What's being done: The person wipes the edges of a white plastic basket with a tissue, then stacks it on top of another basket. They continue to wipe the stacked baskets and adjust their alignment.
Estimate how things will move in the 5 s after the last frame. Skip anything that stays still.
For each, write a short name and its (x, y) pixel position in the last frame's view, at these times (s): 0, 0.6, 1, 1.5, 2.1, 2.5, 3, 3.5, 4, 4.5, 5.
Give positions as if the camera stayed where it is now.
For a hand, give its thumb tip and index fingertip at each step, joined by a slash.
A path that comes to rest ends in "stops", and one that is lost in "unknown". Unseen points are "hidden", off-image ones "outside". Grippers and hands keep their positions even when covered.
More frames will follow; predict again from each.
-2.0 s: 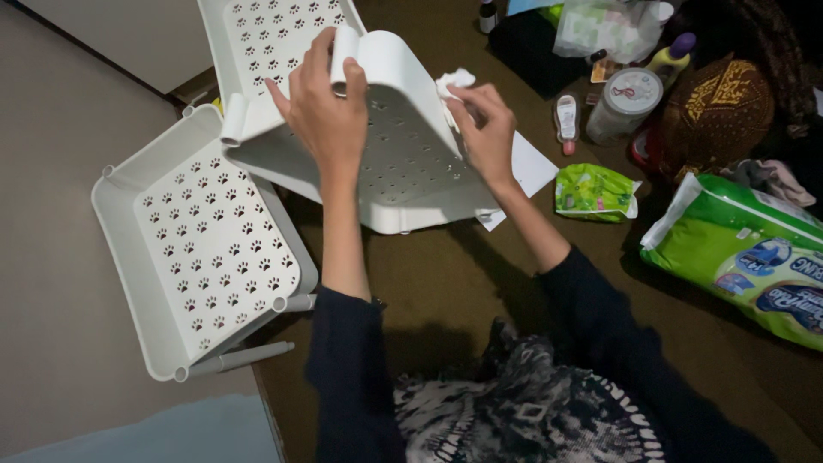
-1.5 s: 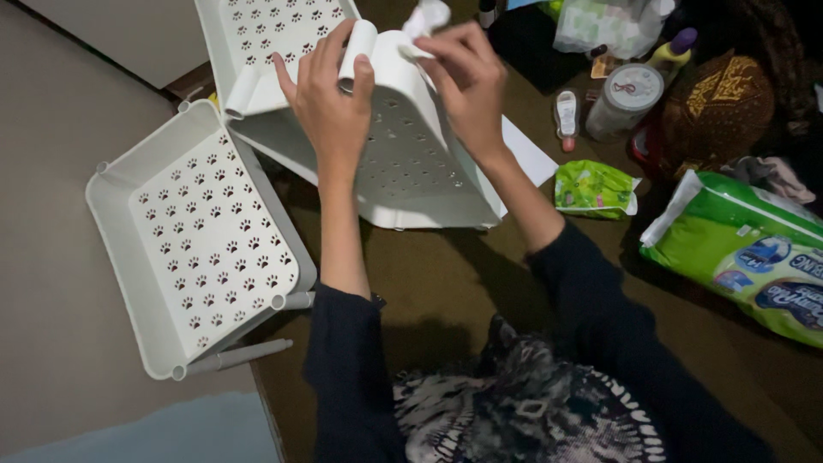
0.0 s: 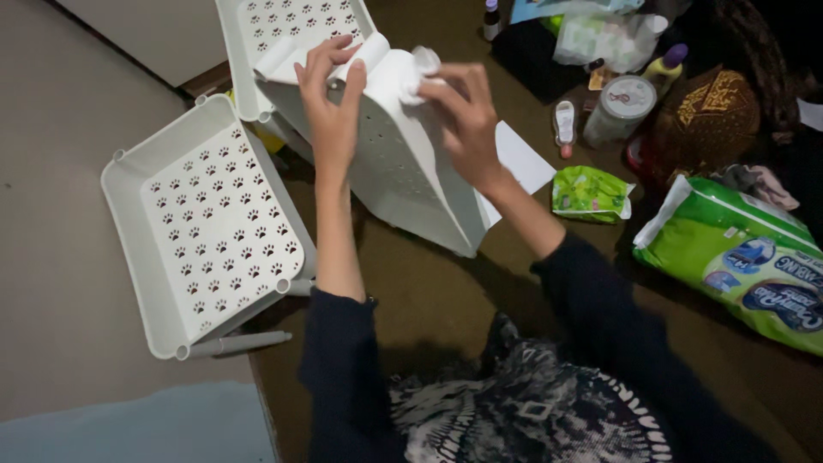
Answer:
crumpled white tissue: (419, 69) (416, 53) (440, 41) (380, 75) (379, 91) (355, 74) (368, 88) (370, 81) (375, 53) (381, 58) (413, 44)
left hand: (361, 64)/(359, 62) (380, 71)/(390, 65) (361, 83)/(379, 81) (372, 101)/(354, 72) (358, 104)/(346, 103) (353, 89)/(326, 59) (345, 97)/(320, 43) (360, 81)/(333, 39) (370, 98)/(354, 33) (395, 90)/(360, 67) (402, 98)/(365, 69)
right hand: (432, 102)/(421, 89) (440, 76)/(423, 65) (455, 59)/(447, 37) (398, 84)/(388, 76) (374, 110)/(378, 93) (354, 85)/(353, 77) (380, 119)/(362, 98) (387, 104)/(368, 83) (396, 86)/(374, 69) (382, 94)/(366, 76) (417, 67)/(404, 50)

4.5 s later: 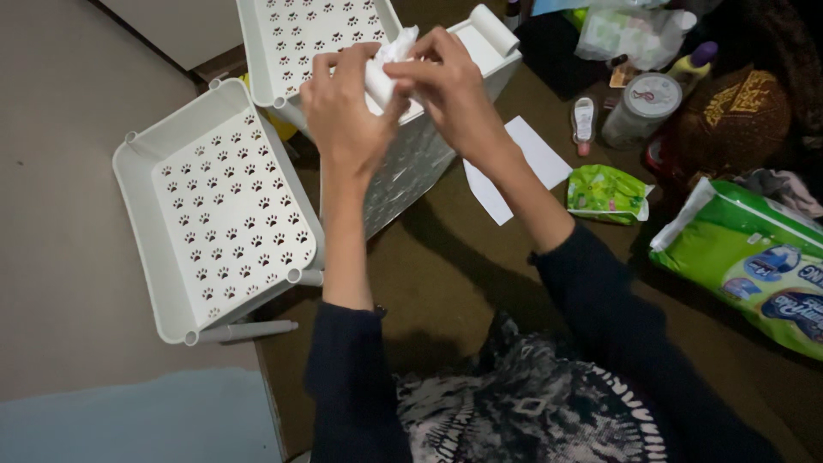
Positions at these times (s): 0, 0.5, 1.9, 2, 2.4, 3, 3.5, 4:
crumpled white tissue: (400, 49) (433, 35) (529, 92) (539, 94) (513, 27) (508, 13) (532, 52) (519, 40)
left hand: (413, 82)/(377, 57) (419, 91)/(383, 60) (408, 77)/(381, 48) (398, 78)/(372, 50) (399, 79)/(372, 53) (399, 86)/(373, 55) (400, 90)/(378, 58) (390, 93)/(370, 63)
right hand: (399, 86)/(384, 68) (435, 59)/(423, 40) (542, 112)/(528, 96) (547, 103)/(537, 92) (517, 59)/(499, 40) (516, 19)/(512, 10) (540, 63)/(539, 52) (525, 55)/(524, 42)

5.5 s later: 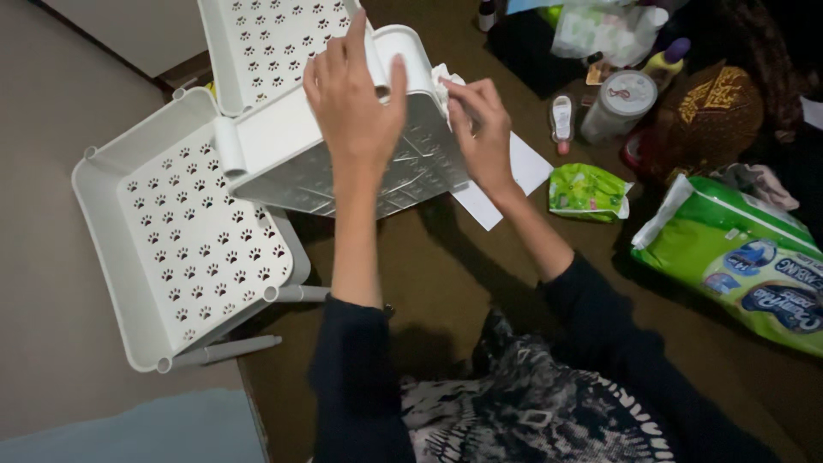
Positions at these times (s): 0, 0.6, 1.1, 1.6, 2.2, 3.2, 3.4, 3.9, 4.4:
crumpled white tissue: (445, 85) (449, 60) (461, 115) (476, 153) (469, 138) (480, 162) (483, 171) (472, 172) (456, 119)
left hand: (396, 62)/(360, 17) (394, 68)/(382, 27) (370, 67)/(362, 26) (365, 73)/(357, 33) (362, 74)/(354, 35) (363, 74)/(354, 35) (370, 69)/(359, 30) (373, 70)/(363, 32) (383, 71)/(372, 31)
right hand: (453, 108)/(445, 88) (452, 88)/(441, 66) (462, 131)/(455, 118) (482, 158)/(478, 152) (474, 144)/(470, 136) (484, 163)/(484, 159) (479, 168)/(476, 166) (476, 173)/(476, 169) (455, 132)/(453, 117)

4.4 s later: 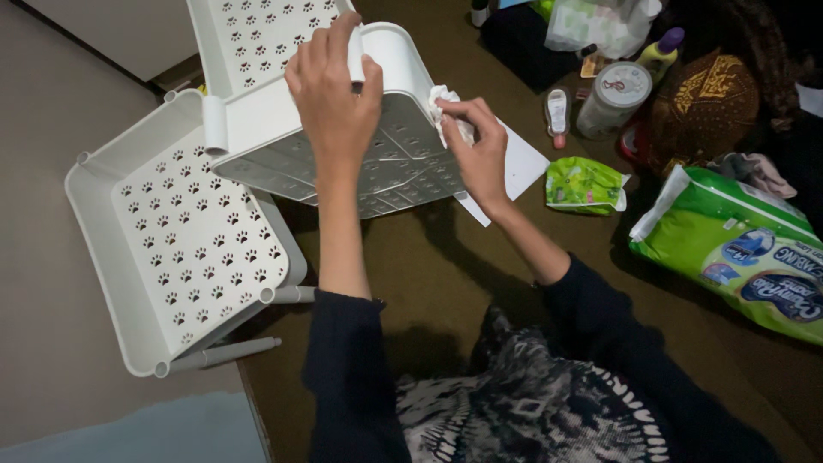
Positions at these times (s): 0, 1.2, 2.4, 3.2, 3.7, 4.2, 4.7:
white perforated plastic basket: (365, 136) (365, 139) (407, 124) (407, 136) (391, 135) stops
crumpled white tissue: (445, 107) (477, 154) (551, 91) (541, 74) (493, 54) (484, 53) (484, 51)
left hand: (367, 59)/(354, 19) (352, 67)/(345, 29) (276, 88)/(268, 43) (263, 122)/(258, 123) (270, 151)/(262, 153) (397, 117)/(371, 85) (425, 132)/(380, 91)
right hand: (444, 121)/(442, 105) (479, 161)/(478, 152) (544, 103)/(542, 89) (547, 85)/(534, 72) (498, 62)/(488, 52) (492, 66)/(487, 52) (498, 61)/(494, 50)

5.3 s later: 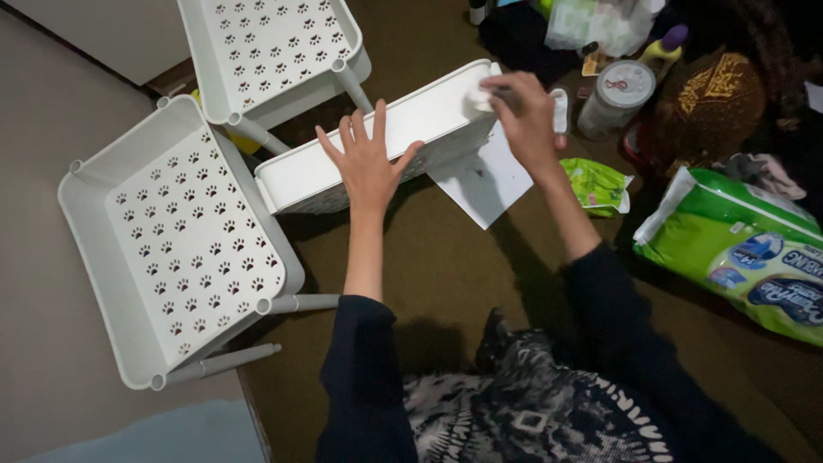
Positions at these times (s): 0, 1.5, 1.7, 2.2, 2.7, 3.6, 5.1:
white perforated plastic basket: (386, 144) (387, 146) (386, 144) (384, 144) (383, 144) (415, 96) (396, 119)
crumpled white tissue: (481, 98) (516, 64) (498, 55) (508, 85) (518, 126) (513, 12) (389, 23)
left hand: (423, 143)/(378, 104) (425, 146)/(380, 107) (425, 144)/(379, 106) (423, 147)/(377, 106) (424, 148)/(377, 106) (402, 140)/(352, 93) (419, 107)/(369, 40)
right hand: (493, 104)/(489, 93) (527, 72)/(524, 60) (507, 60)/(504, 50) (499, 103)/(495, 92) (522, 130)/(518, 123) (491, 28)/(497, 20) (400, 53)/(386, 33)

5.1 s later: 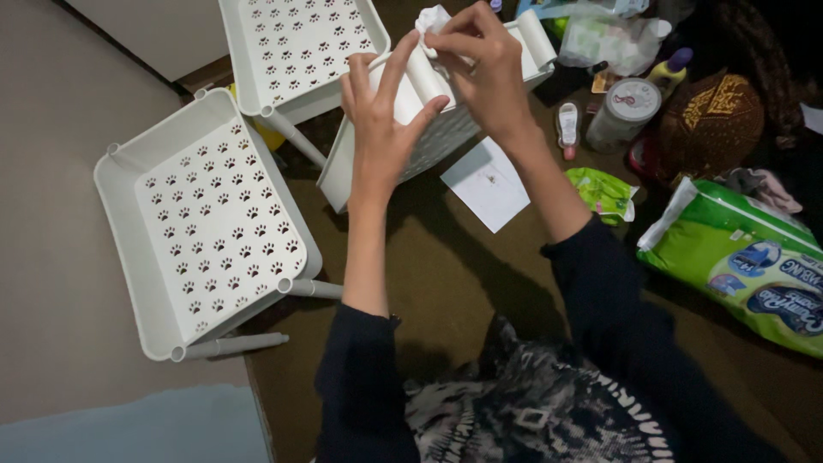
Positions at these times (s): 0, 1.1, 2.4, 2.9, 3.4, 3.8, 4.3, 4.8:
white perforated plastic basket: (431, 116) (435, 103) (437, 101) (430, 106) (421, 107) (409, 112) (393, 119) (397, 122)
crumpled white tissue: (432, 24) (532, 50) (544, 50) (533, 19) (561, 47) (509, 14) (510, 34) (510, 52)
left hand: (454, 106)/(413, 39) (456, 87)/(415, 27) (452, 92)/(409, 29) (454, 100)/(411, 36) (424, 103)/(378, 40) (395, 99)/(347, 43) (342, 107)/(318, 53) (346, 111)/(323, 58)
right hand: (439, 54)/(429, 34) (541, 72)/(533, 55) (559, 59)/(548, 37) (525, 44)/(541, 16) (560, 55)/(572, 37) (515, 32)/(516, 18) (501, 104)/(499, 91) (515, 78)/(514, 62)

